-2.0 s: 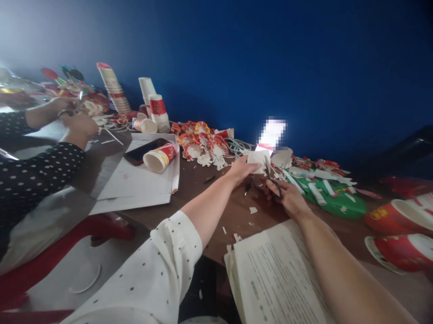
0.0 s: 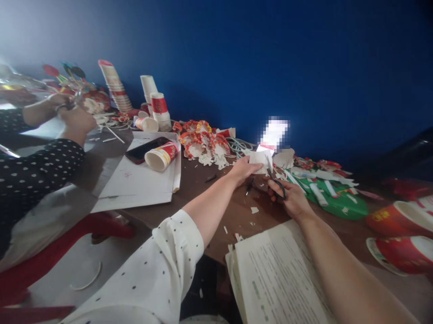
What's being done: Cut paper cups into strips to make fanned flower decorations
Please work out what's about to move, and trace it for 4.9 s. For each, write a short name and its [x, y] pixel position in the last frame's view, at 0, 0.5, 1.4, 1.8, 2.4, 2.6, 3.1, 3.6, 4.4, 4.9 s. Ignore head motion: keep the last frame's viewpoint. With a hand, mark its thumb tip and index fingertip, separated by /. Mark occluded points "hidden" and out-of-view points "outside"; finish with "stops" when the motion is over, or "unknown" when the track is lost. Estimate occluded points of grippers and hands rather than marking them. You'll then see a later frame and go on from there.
right hand: [268, 180]/[263, 181] [267, 180]/[263, 180] [267, 180]/[262, 181] [265, 181]/[262, 181] [266, 180]/[264, 186] [267, 179]/[267, 190] [266, 180]/[265, 187] [266, 180]/[264, 184] [266, 179]/[271, 192] [262, 184]/[263, 190]

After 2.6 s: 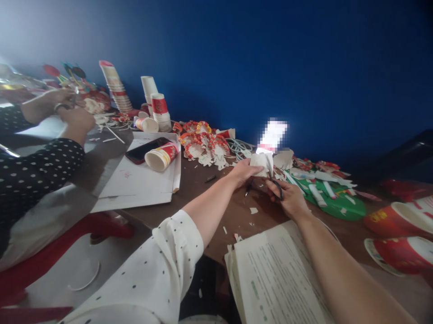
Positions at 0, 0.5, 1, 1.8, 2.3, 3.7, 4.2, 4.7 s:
white paper cup piece: [262, 164] [262, 164] [261, 163] [261, 164] [256, 159] [269, 170] [256, 166] [267, 169]
black-handled scissors: [273, 183] [274, 182] [273, 182] [273, 181] [269, 184] [285, 178] [290, 174] [287, 177]
left hand: [267, 168]/[263, 164] [266, 168]/[262, 163] [266, 168]/[263, 163] [264, 167]/[263, 163] [259, 162]/[255, 158] [275, 175]/[272, 172] [260, 162]/[257, 160] [273, 170]/[268, 166]
right hand: [266, 179]/[266, 190] [266, 180]/[264, 187] [265, 181]/[263, 185] [265, 180]/[270, 192] [261, 185]/[263, 191] [273, 177]/[277, 171] stops

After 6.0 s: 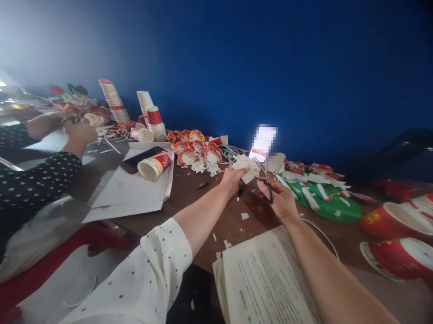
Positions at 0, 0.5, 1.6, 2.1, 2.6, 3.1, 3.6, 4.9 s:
white paper cup piece: [246, 167] [240, 163] [245, 166] [249, 168] [256, 173] [257, 172] [259, 173] [261, 174]
black-handled scissors: [267, 182] [256, 187] [263, 187] [264, 188] [269, 190] stops
left hand: [250, 167]/[248, 163] [242, 161]/[240, 158] [251, 164]/[249, 162] [254, 168]/[254, 166] [260, 171]/[257, 169] [261, 171]/[257, 169] [263, 172]/[259, 171] [264, 176]/[260, 176]
right hand: [258, 183]/[257, 180] [249, 188]/[248, 188] [257, 187]/[251, 186] [257, 188]/[252, 186] [258, 186]/[259, 190] [257, 187]/[259, 192] [261, 184]/[259, 186] [262, 183]/[262, 189]

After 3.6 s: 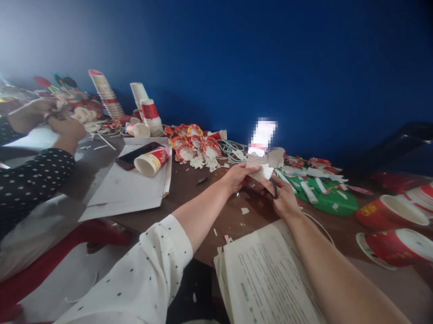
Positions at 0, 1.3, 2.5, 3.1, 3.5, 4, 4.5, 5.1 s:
left hand: [263, 167]/[259, 166] [264, 171]/[260, 171] [256, 166]/[255, 167] [263, 169]/[258, 170] [265, 169]/[258, 174] [265, 169]/[257, 176] [263, 169]/[257, 173] [259, 165]/[257, 165]

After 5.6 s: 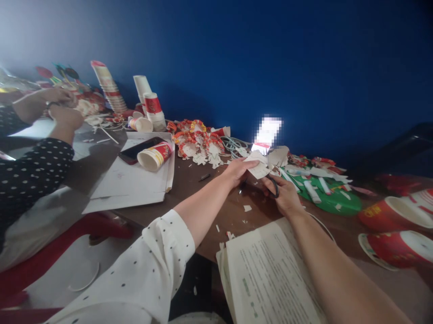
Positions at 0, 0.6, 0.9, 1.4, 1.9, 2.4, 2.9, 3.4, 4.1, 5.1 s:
right hand: [262, 178]/[264, 187] [259, 178]/[264, 190] [258, 179]/[261, 188] [259, 179]/[257, 184] [257, 179]/[254, 179] [258, 178]/[254, 182] [258, 179]/[257, 185] [258, 179]/[260, 189] [258, 179]/[257, 187] [259, 179]/[262, 191]

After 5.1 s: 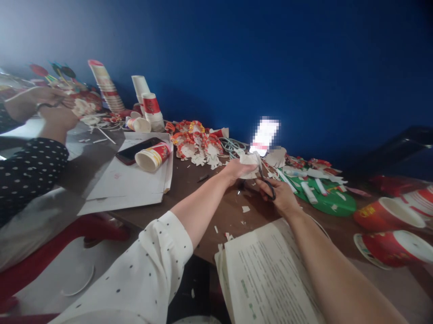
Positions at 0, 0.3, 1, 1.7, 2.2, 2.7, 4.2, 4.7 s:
right hand: [257, 180]/[260, 192] [257, 179]/[260, 192] [256, 182]/[255, 187] [257, 183]/[257, 188] [259, 186]/[258, 187] stops

